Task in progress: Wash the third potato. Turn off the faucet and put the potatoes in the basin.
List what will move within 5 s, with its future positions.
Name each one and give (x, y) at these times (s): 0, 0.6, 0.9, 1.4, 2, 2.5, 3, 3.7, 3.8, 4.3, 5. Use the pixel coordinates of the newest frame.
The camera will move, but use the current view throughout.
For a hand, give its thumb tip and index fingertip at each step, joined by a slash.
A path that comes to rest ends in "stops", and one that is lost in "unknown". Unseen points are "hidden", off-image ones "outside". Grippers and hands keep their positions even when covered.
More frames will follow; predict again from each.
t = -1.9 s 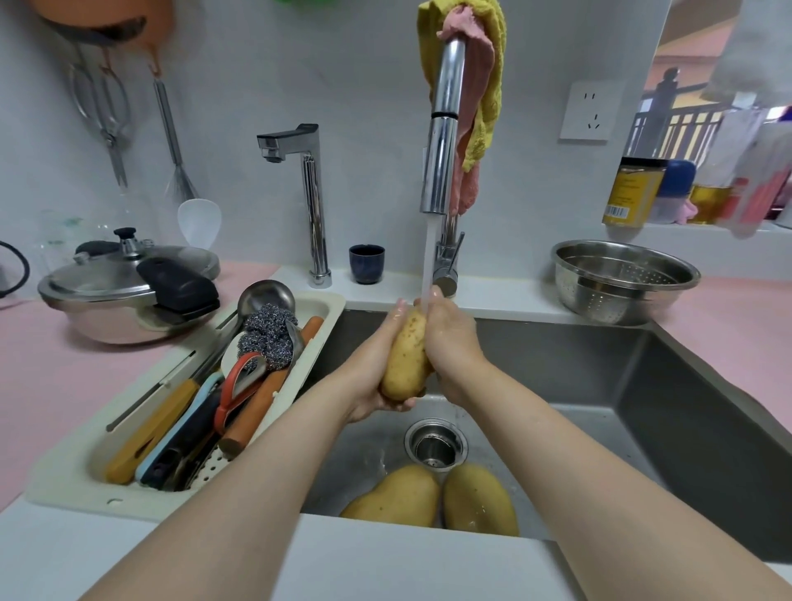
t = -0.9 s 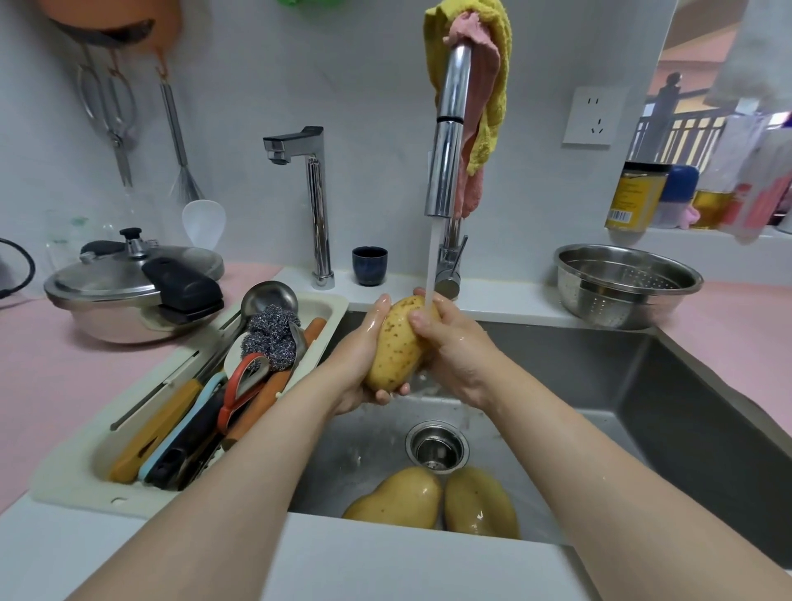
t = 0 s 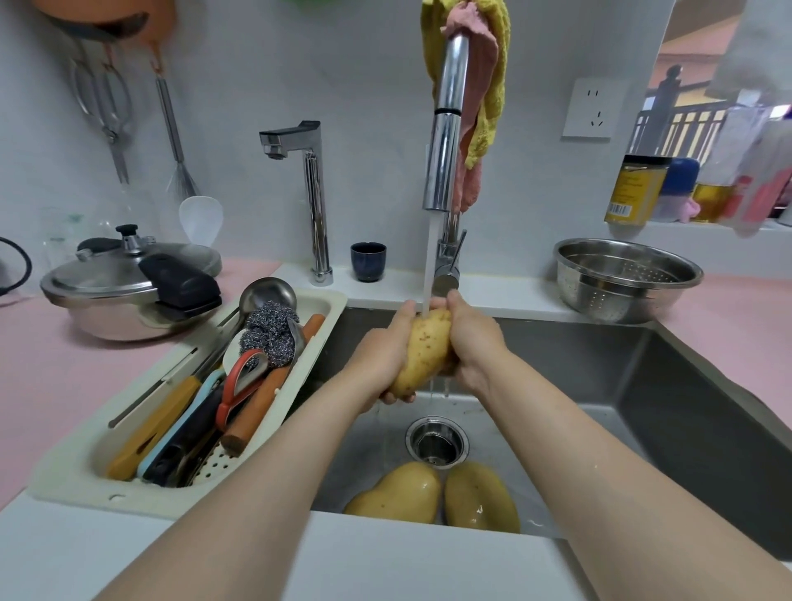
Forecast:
speckled yellow potato: (423, 351) (437, 348) (434, 344) (399, 342) (421, 390) (467, 410) (481, 433) (474, 427) stops
left hand: (411, 300)/(421, 362) (446, 336)/(439, 338) (400, 315)/(419, 358) (377, 305)/(396, 313) (391, 343)/(390, 395) (424, 392)/(424, 405) (424, 395)/(421, 395) (435, 253)/(440, 245) (452, 247)/(458, 240) (431, 319)/(435, 332) (456, 426)/(457, 398)
right hand: (447, 292)/(420, 305) (479, 310)/(452, 318) (441, 303)/(437, 313) (403, 338)/(401, 339) (405, 380)/(411, 379) (438, 427)/(469, 407) (471, 458)/(483, 425) (461, 305)/(453, 242) (465, 301)/(451, 242) (454, 376)/(447, 374) (464, 456)/(473, 431)

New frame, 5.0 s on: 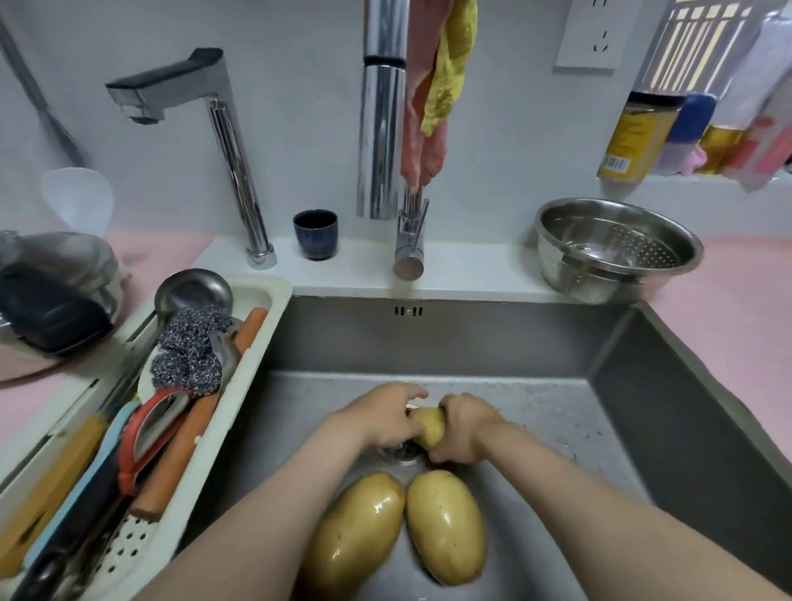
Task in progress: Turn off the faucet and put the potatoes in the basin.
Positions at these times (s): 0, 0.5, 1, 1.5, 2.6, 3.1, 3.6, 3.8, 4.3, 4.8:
speckled yellow potato: (437, 429) (515, 367) (651, 177) (604, 238) (608, 264) stops
large long yellow potato: (354, 534) (354, 534) (354, 534) hidden (365, 530) (379, 469) (558, 217) (604, 151) (617, 139) (689, 158)
smooth oval yellow potato: (445, 525) (445, 525) hidden hidden (439, 519) (482, 414) (609, 167) (633, 174) (635, 213) (638, 193)
left hand: (422, 430)/(424, 393) (486, 327)/(510, 324) (623, 181)/(620, 175) (603, 235)/(597, 226) (404, 533)/(379, 465) (412, 466)/(387, 415) (587, 241)/(549, 191) (627, 177)/(589, 129) (641, 130)/(573, 115) (641, 152)/(636, 179)
right hand: (430, 460)/(441, 426) (501, 387)/(505, 375) (638, 213)/(637, 185) (592, 258)/(585, 246) (397, 542)/(432, 463) (462, 431)/(480, 382) (588, 203)/(598, 148) (618, 203)/(623, 146) (629, 198)/(614, 171) (651, 172)/(674, 155)

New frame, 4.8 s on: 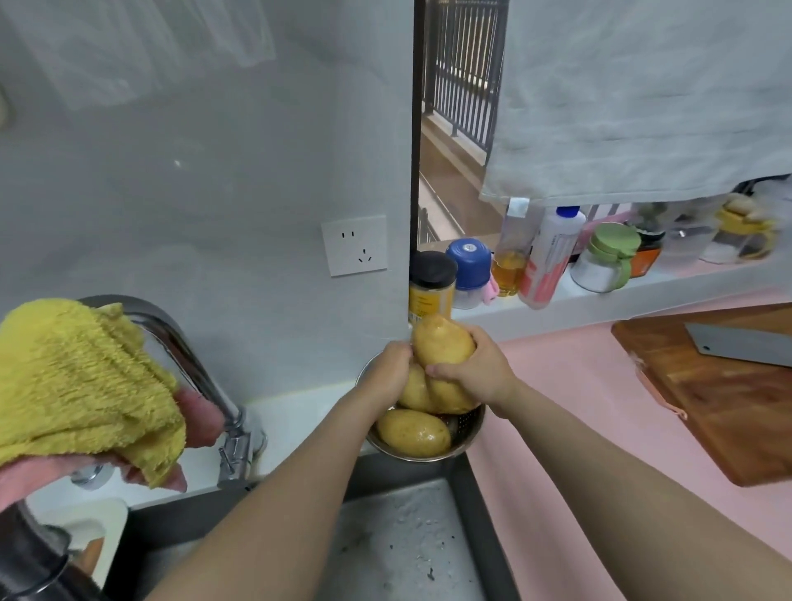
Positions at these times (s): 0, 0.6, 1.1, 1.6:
large long yellow potato: (447, 362) (440, 371) (435, 379) (424, 391)
left hand: (416, 348)/(422, 359) (432, 396)/(409, 372) (381, 381)/(386, 358) (378, 400)/(387, 357)
right hand: (424, 369)/(452, 329) (423, 383)/(447, 339) (420, 395)/(435, 346) (415, 412)/(408, 347)

